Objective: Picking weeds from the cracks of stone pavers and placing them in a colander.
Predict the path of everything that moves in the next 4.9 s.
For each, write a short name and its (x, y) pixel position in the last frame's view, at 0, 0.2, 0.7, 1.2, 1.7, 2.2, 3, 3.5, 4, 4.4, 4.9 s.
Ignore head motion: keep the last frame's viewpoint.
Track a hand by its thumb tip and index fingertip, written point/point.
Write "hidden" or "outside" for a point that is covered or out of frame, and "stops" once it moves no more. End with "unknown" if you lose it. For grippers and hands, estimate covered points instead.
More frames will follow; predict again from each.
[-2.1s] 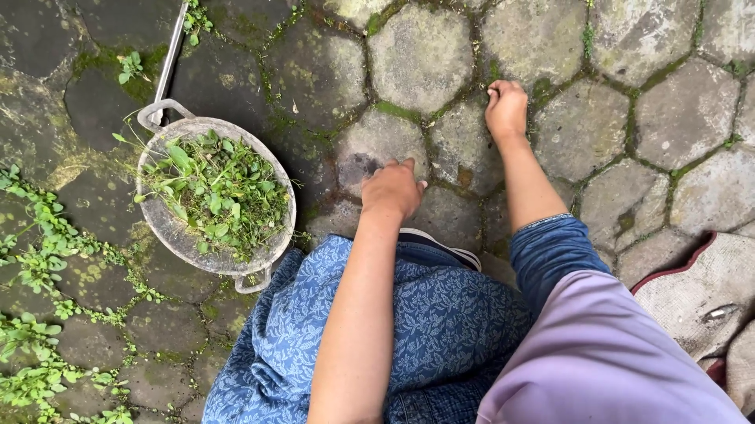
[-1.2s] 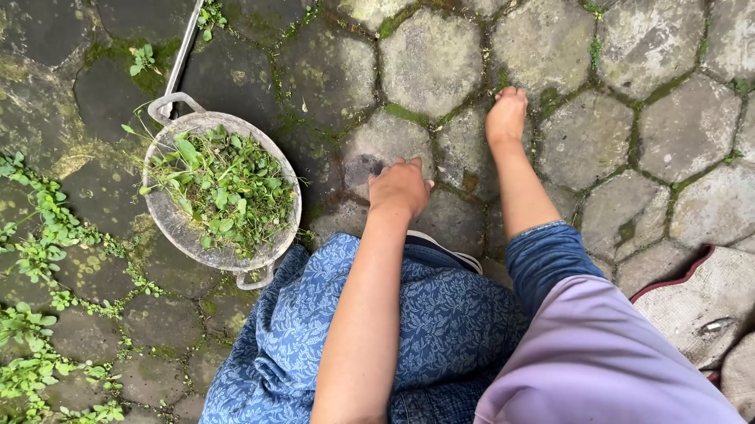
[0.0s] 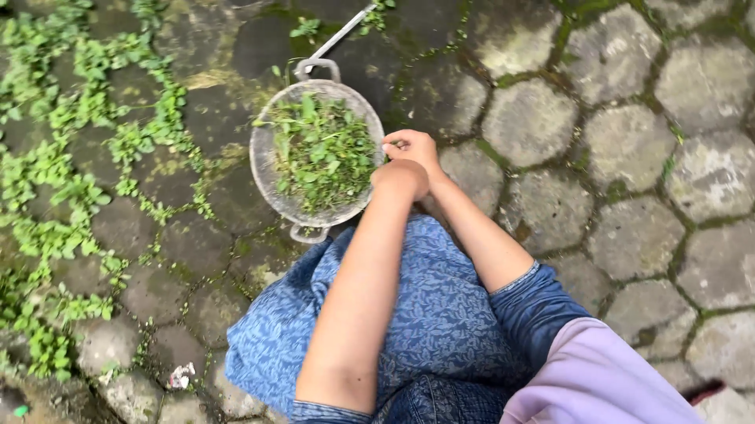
left hand: (416, 185)/(411, 181) (362, 188)/(360, 185) (303, 200)/(309, 199) (297, 297)/(289, 292) (252, 240)/(257, 242) (257, 209)/(264, 211) (264, 230)/(258, 236) (250, 222)/(234, 213) (219, 246)/(208, 235) (227, 244)/(219, 235) (318, 281)/(315, 274)
right hand: (385, 146)/(385, 140) (345, 156)/(343, 149) (299, 178)/(305, 178) (310, 198)/(313, 191) (307, 195)/(308, 189) (291, 182)/(295, 178) (299, 204)/(301, 201) (319, 183)/(320, 179) (324, 176)/(326, 175) stops

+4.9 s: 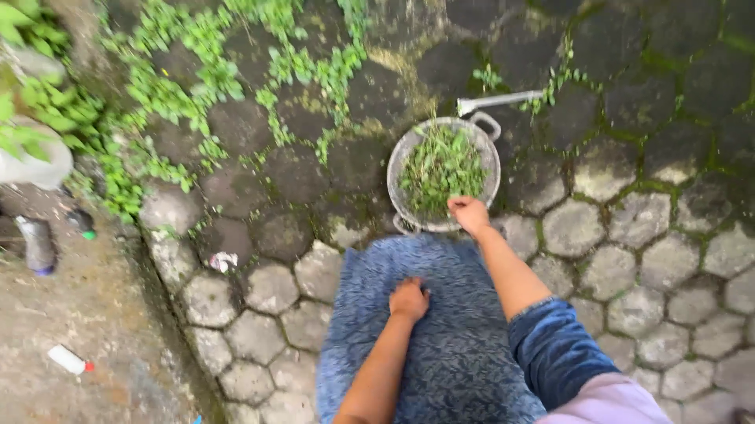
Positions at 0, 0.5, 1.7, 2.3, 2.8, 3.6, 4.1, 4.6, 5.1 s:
gray metal colander with weeds: (444, 173) (444, 173) (444, 173) (444, 173) (444, 173) (444, 173) (444, 173) (444, 173) (445, 158)
small brown wooden stool: hidden hidden (428, 327) hidden hidden (430, 277) (441, 270) hidden hidden
left hand: (428, 292)/(420, 280) (424, 331)/(419, 318) (432, 362)/(431, 343) (429, 328)/(414, 309) (424, 324)/(408, 311) (433, 308)/(422, 295) (443, 324)/(435, 311) (435, 241)/(423, 224) (415, 158)/(405, 141)
right hand: (450, 205)/(448, 203) (442, 254)/(439, 252) (441, 337)/(434, 313) (432, 329)/(411, 302) (438, 315)/(434, 309) (429, 257)/(421, 253) (444, 237)/(441, 228) (450, 206)/(446, 191) (480, 141)/(498, 116)

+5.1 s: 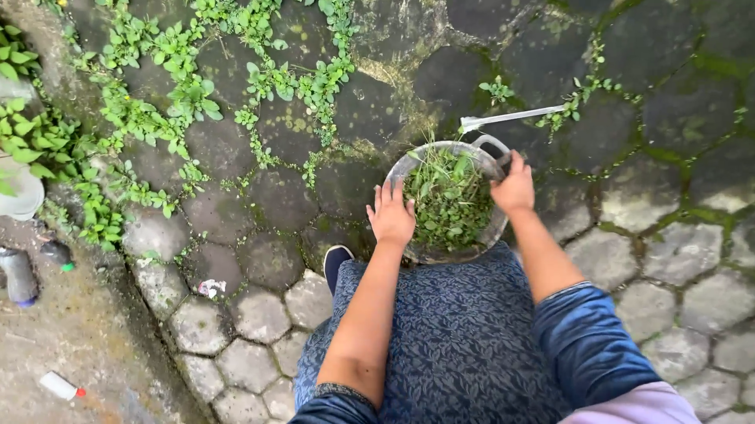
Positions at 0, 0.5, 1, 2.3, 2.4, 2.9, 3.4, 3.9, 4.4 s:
gray metal colander with weeds: (447, 203) (436, 193) (408, 178) (413, 154) stops
left hand: (411, 203)/(398, 181) (383, 167)/(368, 162) (348, 146)/(332, 118) (298, 149)/(290, 124) (298, 148)/(289, 125) (298, 140)/(292, 119) (303, 153)/(279, 121) (316, 142)/(281, 96) (315, 135)/(285, 91)
right hand: (491, 181)/(513, 152) (493, 172)/(490, 164) (480, 151)/(477, 141) (467, 91)/(469, 67) (449, 89)/(447, 65) (390, 91)/(380, 66) (348, 95)/(336, 71) (324, 104)/(285, 65) (326, 65)/(328, 64)

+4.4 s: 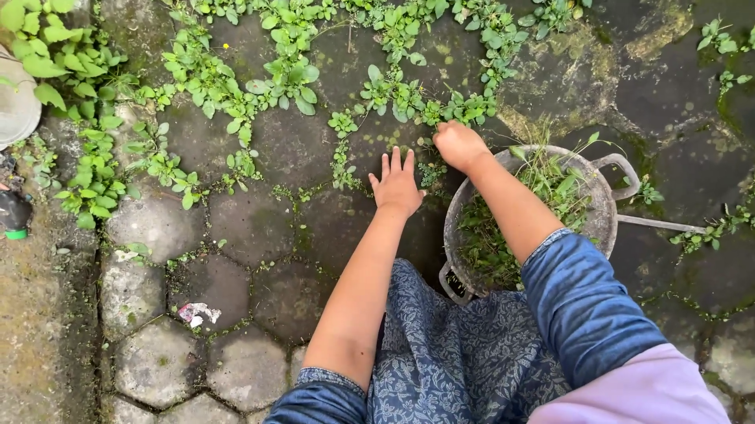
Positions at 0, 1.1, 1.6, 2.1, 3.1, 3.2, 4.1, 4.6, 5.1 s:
gray metal colander with weeds: (530, 226) (536, 228) (485, 205) (318, 162) (298, 173) stops
left hand: (424, 195)/(410, 150) (461, 233)/(456, 217) (415, 223)/(417, 205) (297, 233)/(290, 221) (287, 244)/(281, 243) (289, 244)/(286, 243) (382, 281)/(360, 227) (375, 260)/(363, 219) (371, 241)/(361, 217)
right hand: (445, 143)/(443, 144) (512, 208)/(491, 203) (484, 188)/(475, 181) (425, 220)/(425, 217) (396, 225)/(399, 223) (399, 222)/(400, 218) (387, 245)/(387, 224) (396, 227)/(396, 222) (352, 214)/(345, 186)

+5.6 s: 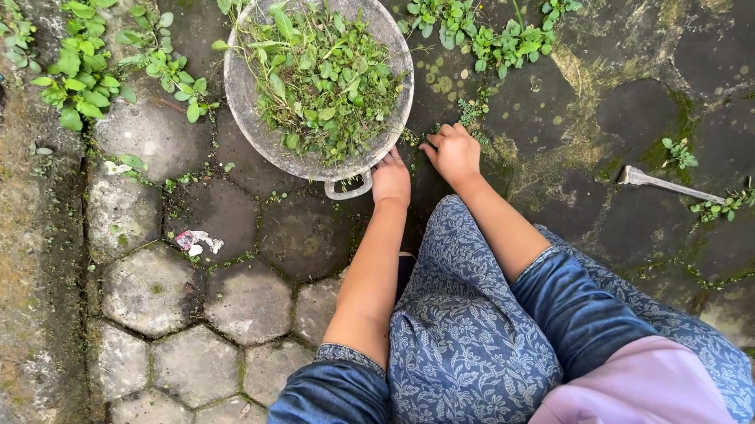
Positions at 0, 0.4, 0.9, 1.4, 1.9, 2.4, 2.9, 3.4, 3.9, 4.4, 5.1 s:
left hand: (396, 169)/(387, 142) (396, 171)/(387, 142) (396, 171)/(387, 142) (398, 171)/(389, 142) (400, 174)/(392, 143) (397, 178)/(392, 158) (396, 185)/(386, 150) (405, 202)/(391, 149) stops
right hand: (425, 148)/(429, 139) (434, 138)/(441, 138) (430, 145)/(443, 125) (432, 142)/(437, 138) (437, 142)/(440, 140) (387, 123)/(385, 119) (452, 137)/(466, 106) (472, 124)/(474, 121) (474, 127)/(489, 93) (480, 117)/(482, 114) (486, 112)/(492, 91)

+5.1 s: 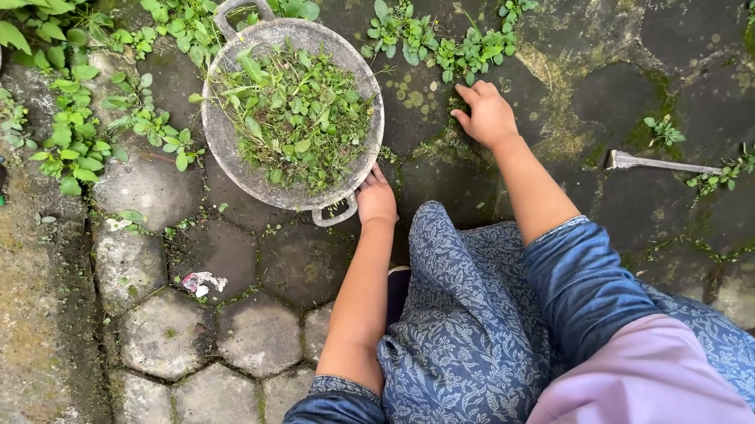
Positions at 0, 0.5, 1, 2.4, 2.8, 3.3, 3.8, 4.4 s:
left hand: (395, 215)/(370, 162) (395, 214)/(370, 160) (384, 189)/(381, 159) (377, 192)/(366, 163) (377, 192)/(366, 162) (376, 190)/(365, 160) (374, 191)/(364, 161) (378, 224)/(360, 177)
right hand: (455, 111)/(458, 89) (456, 108)/(460, 104) (322, 173)/(304, 150) (450, 152)/(454, 147) (451, 150)/(456, 149) (455, 141)/(459, 141) (441, 127)/(444, 124) (391, 130)/(389, 119)

